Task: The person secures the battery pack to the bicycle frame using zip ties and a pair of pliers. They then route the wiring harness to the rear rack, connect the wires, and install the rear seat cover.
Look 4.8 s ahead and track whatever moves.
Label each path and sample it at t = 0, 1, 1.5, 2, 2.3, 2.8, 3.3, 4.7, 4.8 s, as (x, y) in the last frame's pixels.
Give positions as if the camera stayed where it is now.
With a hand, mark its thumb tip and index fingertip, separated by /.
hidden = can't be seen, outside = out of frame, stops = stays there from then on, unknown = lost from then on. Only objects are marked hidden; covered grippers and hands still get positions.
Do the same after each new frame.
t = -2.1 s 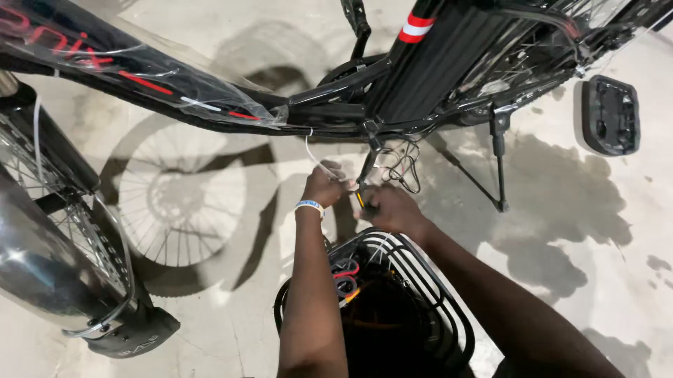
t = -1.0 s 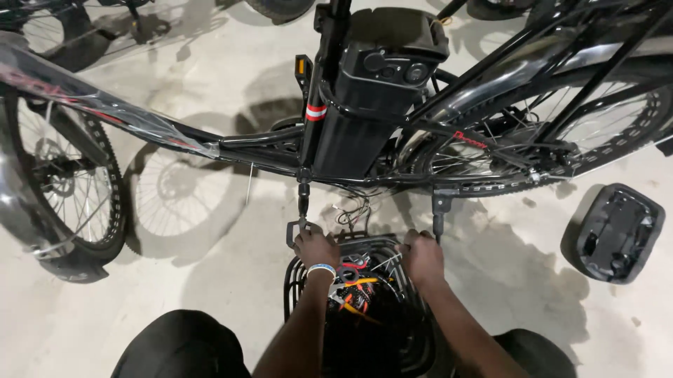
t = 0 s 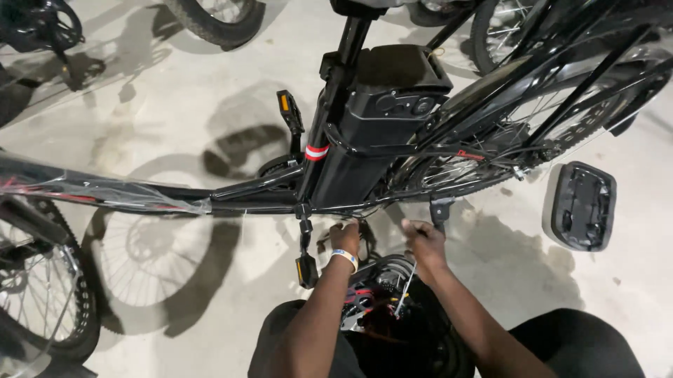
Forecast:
white zip tie: (404, 292) (390, 278) (380, 277) (364, 278) (359, 269) (373, 236) (378, 272) (386, 264) (385, 264)
black wiring harness: (364, 229) (365, 233) (366, 229) (365, 231) (367, 228) (372, 220) (382, 228) (406, 222) (407, 223)
left hand: (349, 222)/(339, 224) (349, 211)/(341, 208) (345, 211)/(343, 211) (352, 210)/(350, 209) (350, 209)/(349, 207) (340, 206)/(351, 203) (352, 216)/(343, 217) (383, 225)/(386, 221) (390, 225)/(383, 223)
right hand: (404, 222)/(408, 232) (372, 215)/(377, 213) (375, 215)/(380, 218) (371, 222)/(374, 217) (378, 215)/(372, 222) (385, 209)/(392, 206) (399, 209)/(397, 217) (425, 213)/(423, 208) (426, 214)/(424, 208)

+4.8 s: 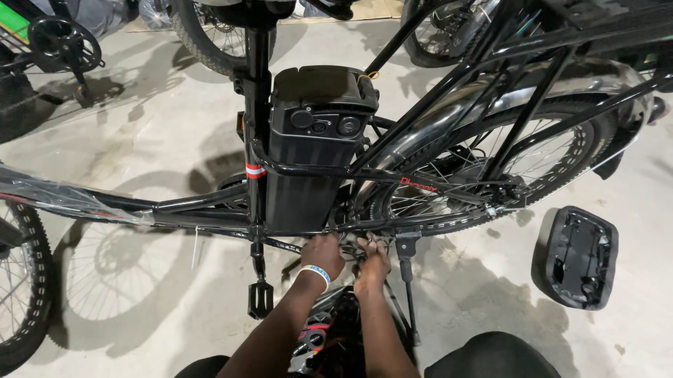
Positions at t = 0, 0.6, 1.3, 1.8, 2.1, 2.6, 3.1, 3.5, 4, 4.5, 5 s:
black wiring harness: (352, 249) (348, 248) (342, 244) (344, 243) (342, 243) (347, 249) (348, 244) (349, 241) (340, 242) (345, 239) (354, 230)
left hand: (338, 251)/(333, 249) (335, 250)/(339, 247) (342, 247)/(336, 244) (341, 243)/(337, 251) (338, 248)/(334, 247) (333, 249)/(336, 246) (337, 240)/(330, 240) (341, 231)/(341, 235) (326, 232)/(337, 225) (332, 227)/(339, 223) (345, 223)/(351, 226)
right hand: (376, 240)/(375, 234) (369, 248)/(372, 240) (353, 235)/(353, 231) (351, 233)/(361, 224) (348, 236)/(352, 228) (370, 234)/(373, 234) (354, 233)/(359, 227) (360, 234)/(364, 225) (354, 238)/(354, 239) (352, 237)/(354, 232) (354, 238)/(355, 227)

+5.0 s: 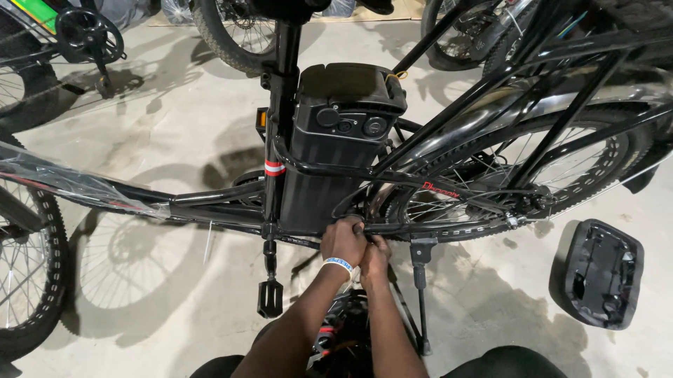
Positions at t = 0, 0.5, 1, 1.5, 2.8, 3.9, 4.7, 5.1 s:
white zip tie: hidden hidden hidden hidden (361, 309) (341, 301) (361, 299) (349, 233)
black wiring harness: (366, 233) (357, 211) (352, 211) (352, 207) (342, 247) (340, 254) (360, 249) (359, 247)
left hand: (359, 226)/(364, 228) (359, 228)/(362, 231) (363, 238)/(351, 228) (357, 229)/(358, 228) (325, 241)/(319, 239) (335, 240)/(332, 232) (348, 234)/(349, 232) (352, 240)/(350, 231)
right hand: (365, 241)/(367, 230) (368, 235)/(363, 232) (365, 240)/(367, 238) (363, 239)/(363, 240) (351, 243)/(351, 241) (352, 239)/(353, 243) (384, 250)/(381, 248) (384, 234)/(373, 240)

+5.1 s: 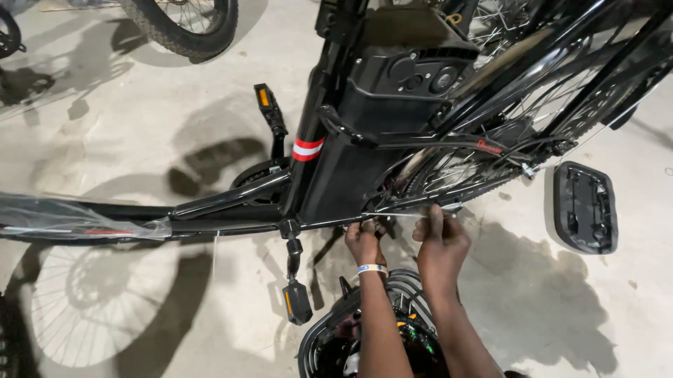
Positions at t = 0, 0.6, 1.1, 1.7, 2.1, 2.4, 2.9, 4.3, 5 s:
white zip tie: (394, 214) (390, 217) (375, 212) (378, 222) stops
black wiring harness: (379, 228) (378, 230) (372, 228) (376, 236) stops
left hand: (370, 222)/(365, 212) (369, 221)/(358, 208) (367, 222)/(361, 210) (360, 223)/(363, 223) (365, 225)/(366, 228) (370, 225)/(369, 230) (368, 227)/(368, 228) (370, 229)/(366, 223) (374, 229)/(372, 225)
right hand: (438, 208)/(423, 216) (399, 219)/(396, 213) (380, 217)/(378, 213) (386, 240)/(384, 235) (376, 237)/(373, 237) (380, 237)/(378, 233) (388, 242)/(387, 237) stops

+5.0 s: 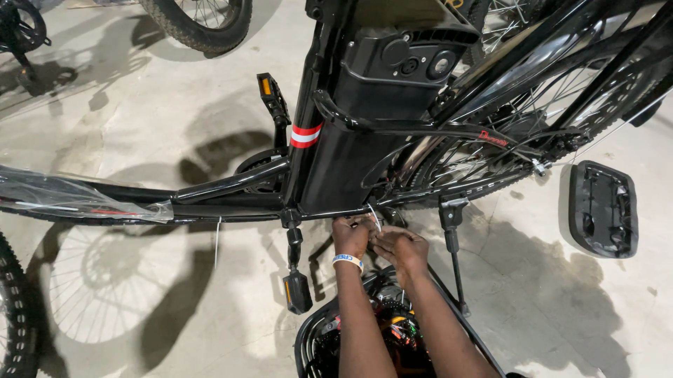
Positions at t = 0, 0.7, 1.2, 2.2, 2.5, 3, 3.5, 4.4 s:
black wiring harness: (372, 231) (372, 230) (372, 230) (374, 231) (378, 231) (385, 226) (372, 234) (364, 237)
left hand: (372, 223)/(371, 218) (372, 223)/(371, 215) (372, 220)/(371, 215) (368, 219)/(371, 218) (380, 235)/(374, 225) (370, 217)/(369, 221) (368, 220)/(370, 215) (360, 215)/(359, 211)
right hand: (383, 235)/(384, 231) (383, 234)/(386, 231) (385, 231)/(385, 227) (386, 232)/(396, 234) (384, 237)/(399, 237) (386, 244)/(401, 250) (377, 221)/(373, 218) (366, 225)/(365, 226)

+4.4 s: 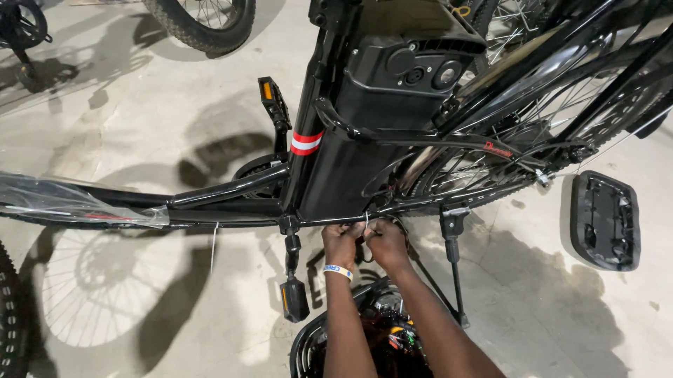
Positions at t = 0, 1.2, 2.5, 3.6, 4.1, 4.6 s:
white zip tie: (367, 222) (368, 223) (365, 220) (364, 220) (363, 237) (363, 237)
black wiring harness: (363, 244) (363, 242) (370, 233) (358, 230) (381, 237) (381, 237)
left hand: (360, 222)/(358, 217) (360, 222)/(358, 217) (363, 223)/(362, 223) (359, 237)/(363, 237) (356, 231)/(356, 224) (330, 227)/(331, 234)
right hand: (365, 231)/(365, 233) (367, 240)/(367, 234) (367, 241)/(360, 239) (361, 228)/(356, 230) (418, 243)/(419, 237) (446, 257)/(446, 252)

